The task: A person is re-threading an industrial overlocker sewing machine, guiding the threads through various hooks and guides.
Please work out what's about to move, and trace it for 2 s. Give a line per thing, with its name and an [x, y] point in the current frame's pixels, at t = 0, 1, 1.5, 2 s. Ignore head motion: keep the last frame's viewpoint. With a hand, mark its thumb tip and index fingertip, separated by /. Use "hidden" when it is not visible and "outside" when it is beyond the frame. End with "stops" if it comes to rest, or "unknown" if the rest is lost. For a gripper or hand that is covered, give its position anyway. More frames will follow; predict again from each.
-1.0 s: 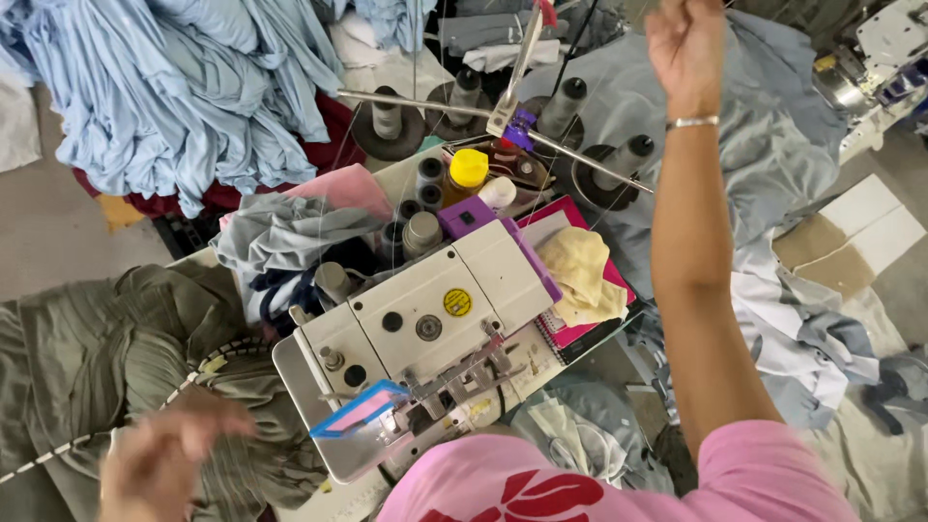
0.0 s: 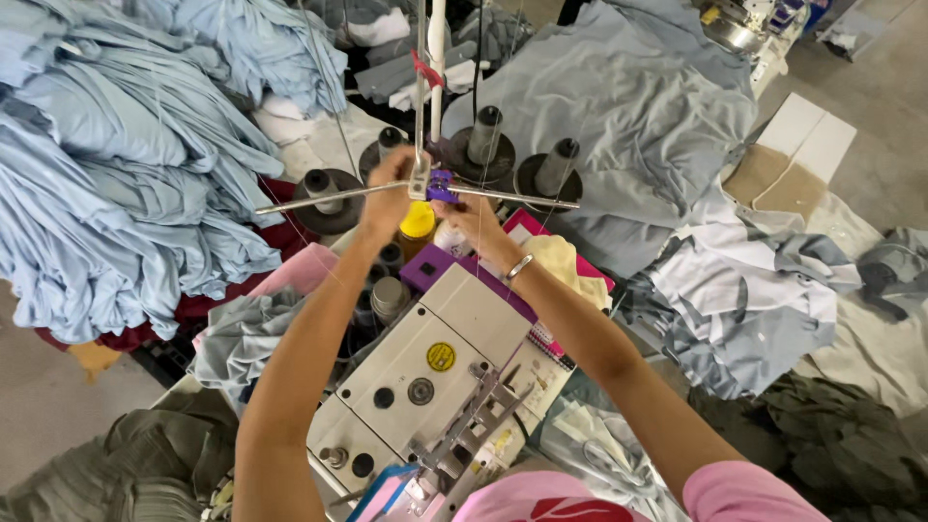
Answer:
thin gray sewing thread: [413, 181] [358, 165] [354, 171] [352, 173]
left hand: [432, 161]/[439, 152] [368, 180]/[369, 176] [372, 185]/[373, 184] [370, 180]/[366, 189]
right hand: [428, 208]/[434, 211] [652, 194]/[665, 192] unknown

